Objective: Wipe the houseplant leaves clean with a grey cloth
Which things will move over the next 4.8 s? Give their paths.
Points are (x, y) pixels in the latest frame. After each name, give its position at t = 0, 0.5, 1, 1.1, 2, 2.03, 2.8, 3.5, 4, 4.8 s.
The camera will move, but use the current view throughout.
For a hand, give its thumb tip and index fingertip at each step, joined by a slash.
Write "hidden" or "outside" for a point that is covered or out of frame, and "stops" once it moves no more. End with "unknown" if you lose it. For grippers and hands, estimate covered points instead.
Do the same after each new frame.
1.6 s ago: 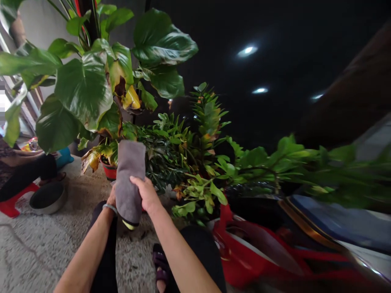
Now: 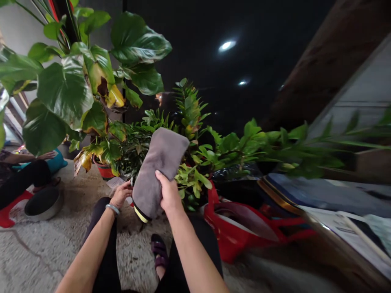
grey cloth: (157, 172) (142, 195) (146, 210) (145, 207) (160, 167) (158, 177) (145, 212) (147, 188) (143, 210) (113, 163)
left hand: (133, 192)/(136, 182) (135, 189)/(134, 188) (140, 205)/(141, 203) (143, 210)/(144, 207) (160, 172)/(156, 165) (159, 179)/(156, 172) (152, 205)/(152, 198) (146, 190)/(147, 183) (143, 212)/(144, 204) (115, 162)/(113, 161)
right hand: (156, 173)/(157, 173) (141, 192)/(143, 192) (138, 215)/(139, 212) (138, 217)/(140, 210) (174, 175)/(176, 182) (173, 177)/(174, 183) (175, 212)/(172, 210) (173, 201)/(171, 201) (175, 206)/(173, 204) (173, 204)/(171, 202)

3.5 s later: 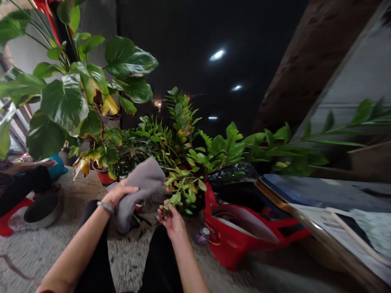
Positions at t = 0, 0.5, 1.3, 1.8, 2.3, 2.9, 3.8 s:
grey cloth: (139, 189) (136, 210) (109, 167) (108, 170) (116, 174) (125, 179) (110, 211)
left hand: (138, 190)/(140, 184) (136, 212)/(138, 205) (110, 165)/(109, 164) (110, 170)/(107, 169) unknown
right hand: (167, 203)/(165, 203) (169, 207)/(168, 206) (167, 205)/(165, 204) (167, 208)/(166, 208) (160, 214)/(159, 214) (152, 224)/(153, 225) (140, 176)/(140, 180)

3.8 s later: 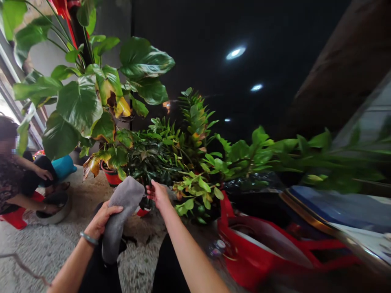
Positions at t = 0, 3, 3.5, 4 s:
grey cloth: (120, 214) hidden (118, 176) hidden
right hand: (151, 179)/(151, 183) (157, 196)/(158, 198) stops

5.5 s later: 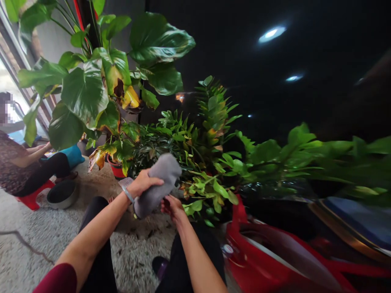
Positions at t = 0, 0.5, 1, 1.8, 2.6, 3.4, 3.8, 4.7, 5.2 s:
grey cloth: (156, 185) (167, 170) (163, 168) (134, 206) (140, 236) (147, 271) (147, 273) (134, 175) (132, 222)
left hand: (162, 185)/(161, 178) (167, 173)/(167, 169) (161, 172)/(162, 167) (139, 195)/(138, 193) (143, 242)/(145, 235) (150, 283)/(148, 268) (151, 286)/(148, 272) (133, 178)/(134, 174) (137, 215)/(139, 212)

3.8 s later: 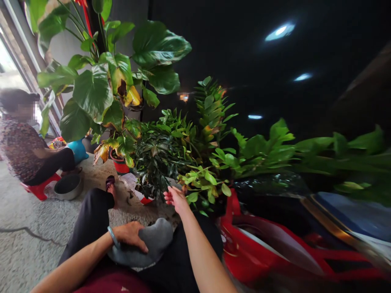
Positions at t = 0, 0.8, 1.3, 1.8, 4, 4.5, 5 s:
grey cloth: (145, 247) (135, 164) (133, 205) hidden (164, 151) (154, 171) (142, 202)
left hand: (147, 255)/(145, 246) (135, 165)/(135, 163) (137, 199)/(139, 197) unknown

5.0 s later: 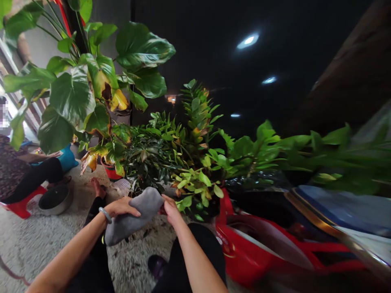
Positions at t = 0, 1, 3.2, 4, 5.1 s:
grey cloth: (134, 216) (135, 182) (152, 211) (146, 204) (140, 206)
left hand: (139, 217)/(141, 212) (133, 184)/(136, 179) (158, 212)/(155, 208) (148, 205)/(149, 200) (143, 205)/(143, 200)
right hand: (156, 195)/(156, 195) (178, 186)/(177, 186) (172, 194)/(175, 198) stops

